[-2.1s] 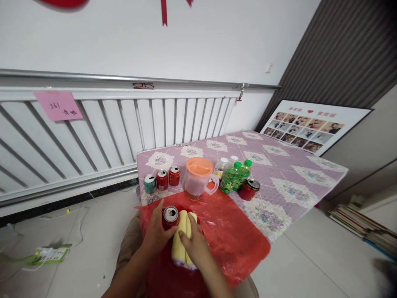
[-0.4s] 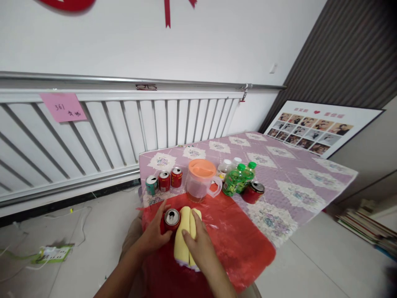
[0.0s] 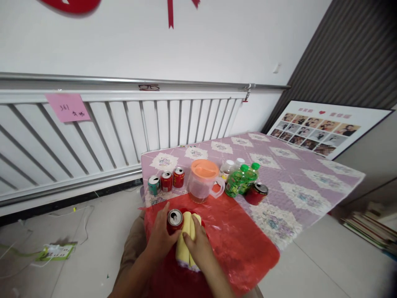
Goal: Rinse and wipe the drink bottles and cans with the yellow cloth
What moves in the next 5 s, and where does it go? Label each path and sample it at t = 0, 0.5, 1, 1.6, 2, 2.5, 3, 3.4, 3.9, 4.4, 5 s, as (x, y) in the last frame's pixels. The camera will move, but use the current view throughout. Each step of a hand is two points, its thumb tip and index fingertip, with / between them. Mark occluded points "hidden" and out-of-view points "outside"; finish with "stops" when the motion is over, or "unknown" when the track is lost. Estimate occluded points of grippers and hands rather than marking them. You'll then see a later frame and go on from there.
yellow cloth: (187, 240) (187, 239) (199, 242) (244, 228) (240, 229) (241, 234) (241, 234) (246, 235) (239, 223) (239, 236) (239, 237)
right hand: (188, 233)/(193, 215) (187, 233)/(193, 214) (201, 235)/(205, 214) (245, 234)/(247, 212) (238, 238)/(240, 225) (244, 232)/(244, 225) (250, 228)/(245, 219) (231, 238)/(232, 221) (249, 235)/(240, 214) (234, 242)/(233, 223) (233, 242)/(233, 225)

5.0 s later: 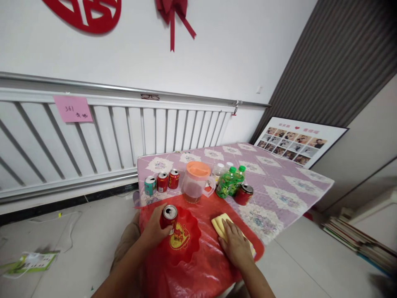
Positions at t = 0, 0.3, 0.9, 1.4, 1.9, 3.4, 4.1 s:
yellow cloth: (228, 231) (227, 231) (229, 234) (230, 234) (229, 233) (233, 240) (233, 240)
red drink can: (168, 218) (168, 218) (172, 219) (177, 224) (178, 224) (180, 223) (222, 207)
left hand: (169, 226)/(168, 204) (171, 226)/(167, 204) (176, 226)/(171, 206) (180, 232)/(175, 211) (181, 232)/(176, 211) unknown
right hand: (223, 236)/(223, 221) (223, 237)/(223, 221) (224, 238)/(224, 223) (225, 238)/(223, 223) (224, 236)/(224, 222) (176, 231)/(184, 211) (219, 210)/(226, 199)

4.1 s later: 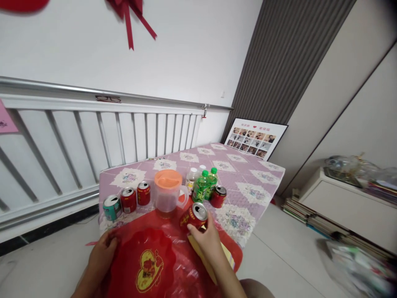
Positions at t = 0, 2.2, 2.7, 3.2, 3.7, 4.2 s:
red drink can: (195, 218) (214, 212) (214, 212) (214, 213) (212, 206) (214, 203)
left hand: (116, 236)/(118, 230) (187, 230)/(189, 224) unknown
right hand: (190, 223)/(199, 207) (220, 226)/(223, 211) (220, 226)/(222, 210) (219, 226)/(221, 210) (218, 222)/(221, 208) (219, 219)/(221, 215)

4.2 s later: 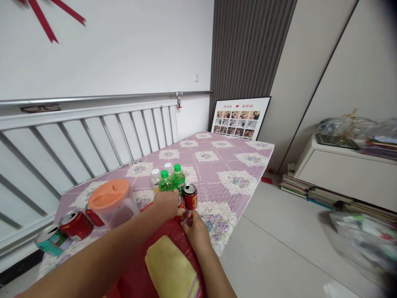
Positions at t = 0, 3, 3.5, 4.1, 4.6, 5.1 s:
yellow cloth: (171, 268) (171, 268) (164, 263) (157, 256) (158, 270) (159, 269)
red drink can: (94, 217) (94, 217) (94, 217) (94, 213) (58, 215) (69, 294)
left hand: (181, 210)/(175, 197) outside/(6, 293) (69, 217)/(72, 201) (96, 203)/(96, 197) (47, 219)/(58, 196) outside/(67, 266)

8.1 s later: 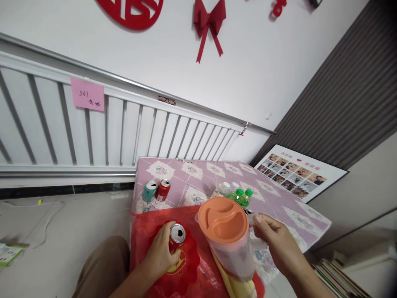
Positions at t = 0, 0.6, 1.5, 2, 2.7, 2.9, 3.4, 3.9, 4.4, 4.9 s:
clear pitcher with orange lid: (228, 237) (217, 240) (209, 236) (206, 234) (203, 232) (202, 232) (203, 231) stops
right hand: (252, 215)/(257, 231) (230, 214)/(237, 226) (218, 212)/(225, 223) (216, 211)/(225, 222) (214, 210)/(221, 221) stops

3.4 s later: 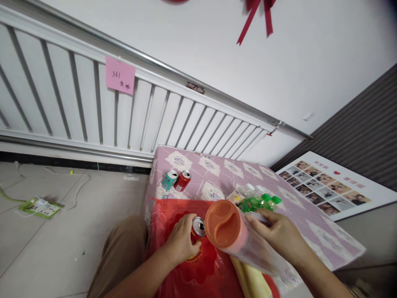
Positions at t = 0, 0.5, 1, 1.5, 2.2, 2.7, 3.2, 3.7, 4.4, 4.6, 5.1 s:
clear pitcher with orange lid: (239, 237) (239, 237) (241, 238) (243, 238) (244, 239) (245, 239) (246, 240) (246, 240) stops
right hand: (246, 216)/(253, 227) (246, 215)/(253, 228) (247, 216)/(254, 227) (248, 216)/(254, 227) (249, 217)/(253, 226) (250, 216)/(255, 227) (249, 217)/(256, 228) (250, 217)/(257, 229) (253, 219)/(263, 231) stops

